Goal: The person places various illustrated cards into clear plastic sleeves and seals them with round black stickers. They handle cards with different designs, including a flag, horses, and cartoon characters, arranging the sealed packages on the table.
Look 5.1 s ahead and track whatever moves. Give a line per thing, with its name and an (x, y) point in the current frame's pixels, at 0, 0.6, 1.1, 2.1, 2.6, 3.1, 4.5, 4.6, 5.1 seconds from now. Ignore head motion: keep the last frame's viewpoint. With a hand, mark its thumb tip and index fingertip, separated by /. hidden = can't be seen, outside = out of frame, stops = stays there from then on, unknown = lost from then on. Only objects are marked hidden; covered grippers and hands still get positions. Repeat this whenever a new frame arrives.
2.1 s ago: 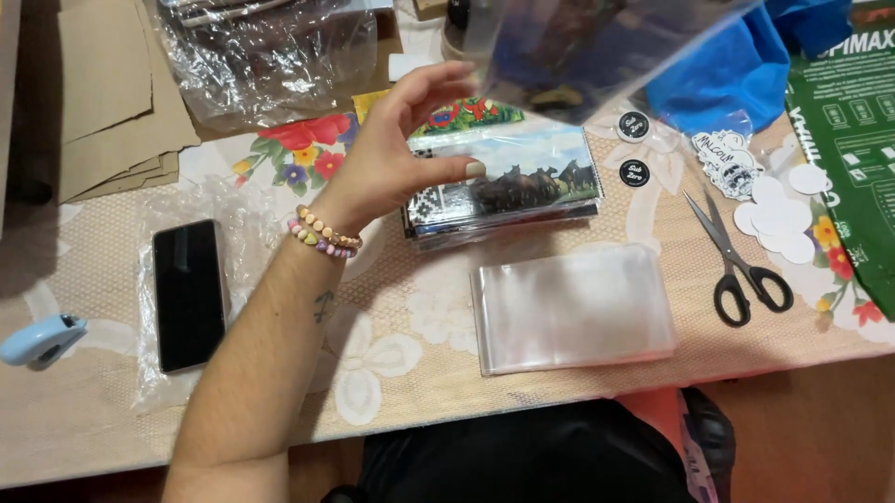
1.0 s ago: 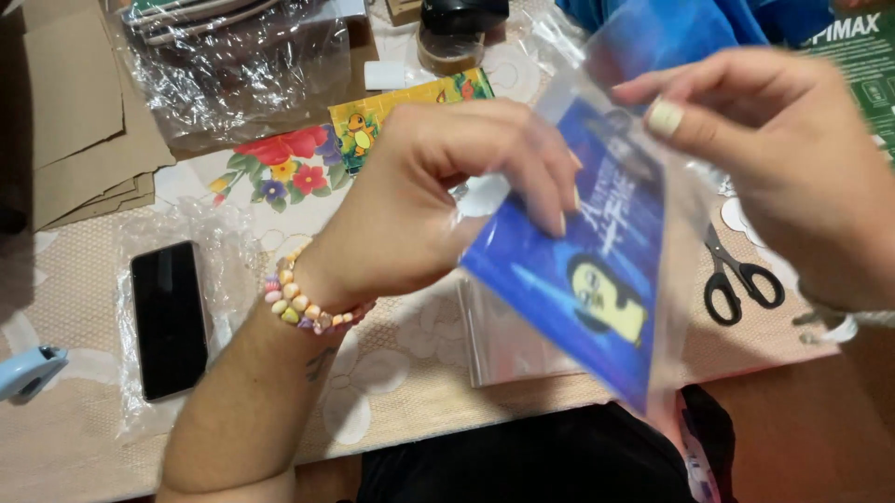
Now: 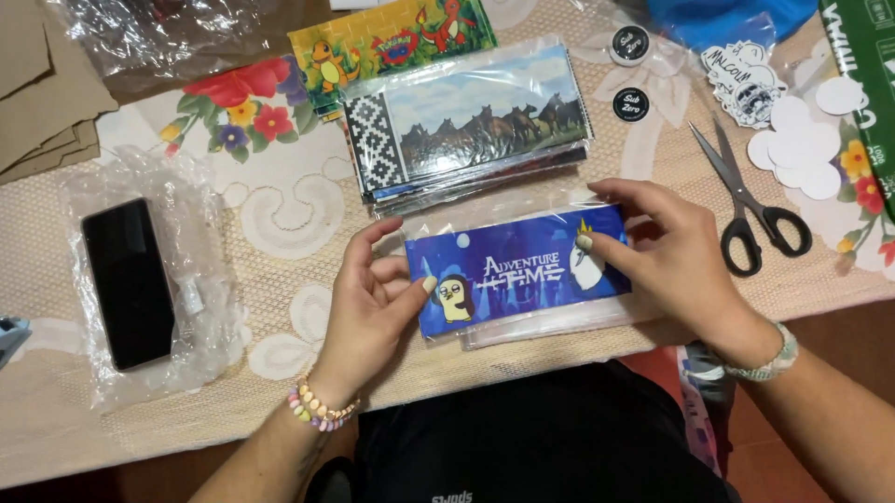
round black Sub Zero sticker: (631, 105) (631, 105) (631, 104) (575, 194) (570, 190) (567, 191) (668, 118) (725, 113) (684, 156)
round white sticker backing: hidden hidden hidden hidden hidden hidden (593, 202) (622, 192) (819, 140)
left hand: (429, 281)/(402, 225) (547, 277)/(546, 283) (581, 269)/(601, 243) (571, 199)/(595, 180) (565, 213)/(590, 174) (569, 211)/(581, 167) (578, 203)/(590, 196) (579, 204)/(583, 186) (572, 193)/(581, 189)
right hand: (586, 242)/(592, 189) (590, 237)/(610, 161) (628, 116)/(645, 91) (596, 180)/(591, 173) (598, 180)/(581, 174) (592, 181)/(575, 183) (600, 206)/(667, 149) (629, 195)/(719, 137) (686, 203)/(794, 159)

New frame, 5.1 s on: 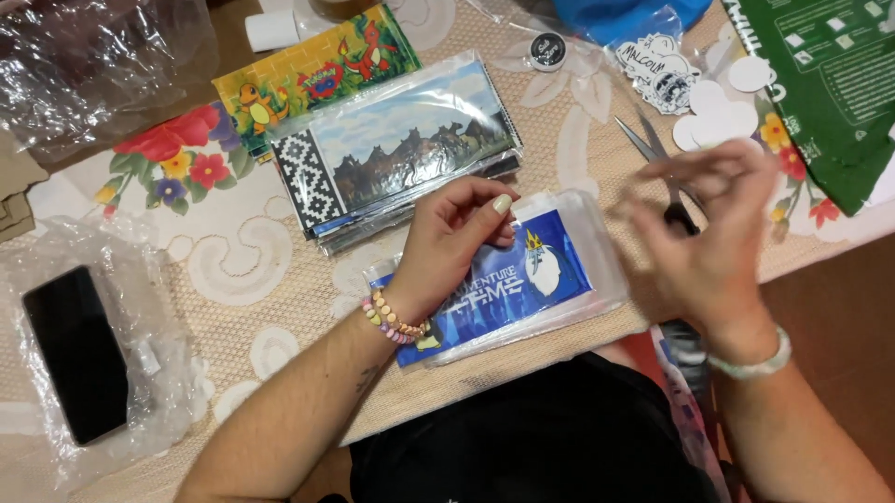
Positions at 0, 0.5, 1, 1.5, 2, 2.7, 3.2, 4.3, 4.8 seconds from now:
round black Sub Zero sticker: (602, 156) (580, 191) (575, 191) (573, 196) (579, 190) (546, 272) stops
left hand: (505, 204)/(515, 198) (532, 299)/(526, 285) (506, 317)/(515, 280) (502, 317)/(515, 279) (502, 314)/(513, 278) (497, 315)/(520, 289) (480, 312)/(525, 294) (495, 320)/(531, 299) (393, 313)/(359, 314)
right hand: (617, 198)/(699, 147) (543, 269)/(596, 214) (555, 258)/(590, 206) (552, 259)/(591, 212) (562, 256)/(600, 207) (600, 244)/(564, 269) (595, 238)/(561, 268) (534, 273)/(594, 226) (588, 290)/(595, 259)

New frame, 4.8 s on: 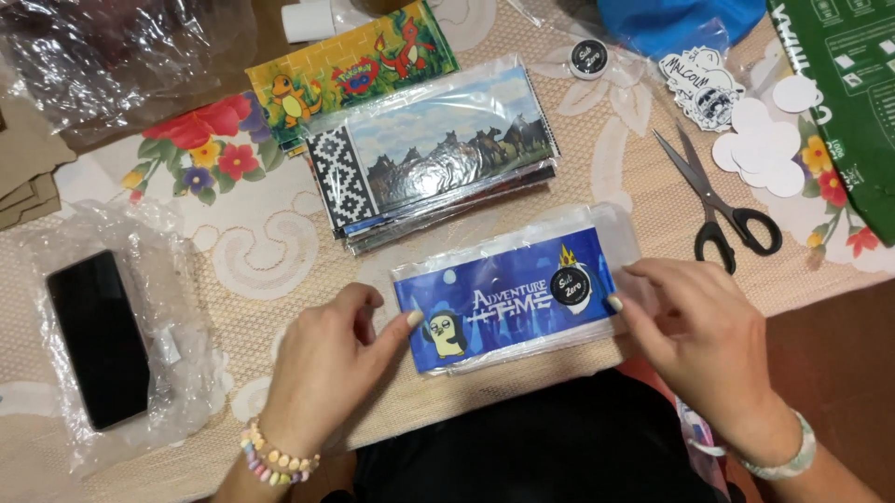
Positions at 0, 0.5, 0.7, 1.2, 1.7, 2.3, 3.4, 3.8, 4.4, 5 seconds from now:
Adventure Time card in clear sleeve: (505, 300) (518, 281) (533, 258) (544, 211) (513, 201) (413, 190) (411, 159) (415, 136) (422, 148) (422, 148)
round black Sub Zero sticker: (571, 286) (600, 281) (619, 271) (632, 238) (595, 230) (488, 239) hidden hidden hidden hidden
left hand: (418, 317)/(381, 314) (411, 319)/(409, 291) (402, 278)/(393, 240) (394, 265)/(391, 212) (375, 249)/(372, 210) (434, 275)/(438, 267) (277, 251)/(214, 175) (310, 208)/(289, 172) (526, 361)/(520, 327) (517, 341)/(522, 343)
right hand: (617, 305)/(627, 274) (606, 324)/(651, 231) (624, 280)/(641, 233) (674, 245)/(678, 204) (655, 225)/(647, 191) (541, 244)/(535, 211) (510, 162)/(505, 135) (492, 132)/(508, 74) (575, 311)/(561, 239) (631, 341)/(598, 325)

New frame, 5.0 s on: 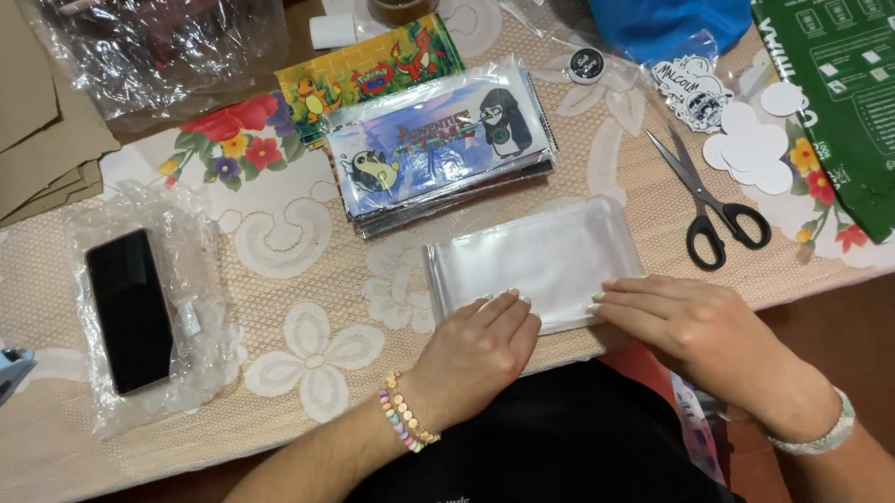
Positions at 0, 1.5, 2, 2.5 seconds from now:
empty clear plastic sleeve: (534, 268) (307, 347) (265, 369) (66, 458)
left hand: (522, 324)/(526, 326) (244, 365)/(275, 353) (185, 378)/(231, 371) outside
right hand: (630, 327)/(598, 310) (414, 372)/(429, 334) (428, 362)/(459, 328) (405, 354)/(407, 319)

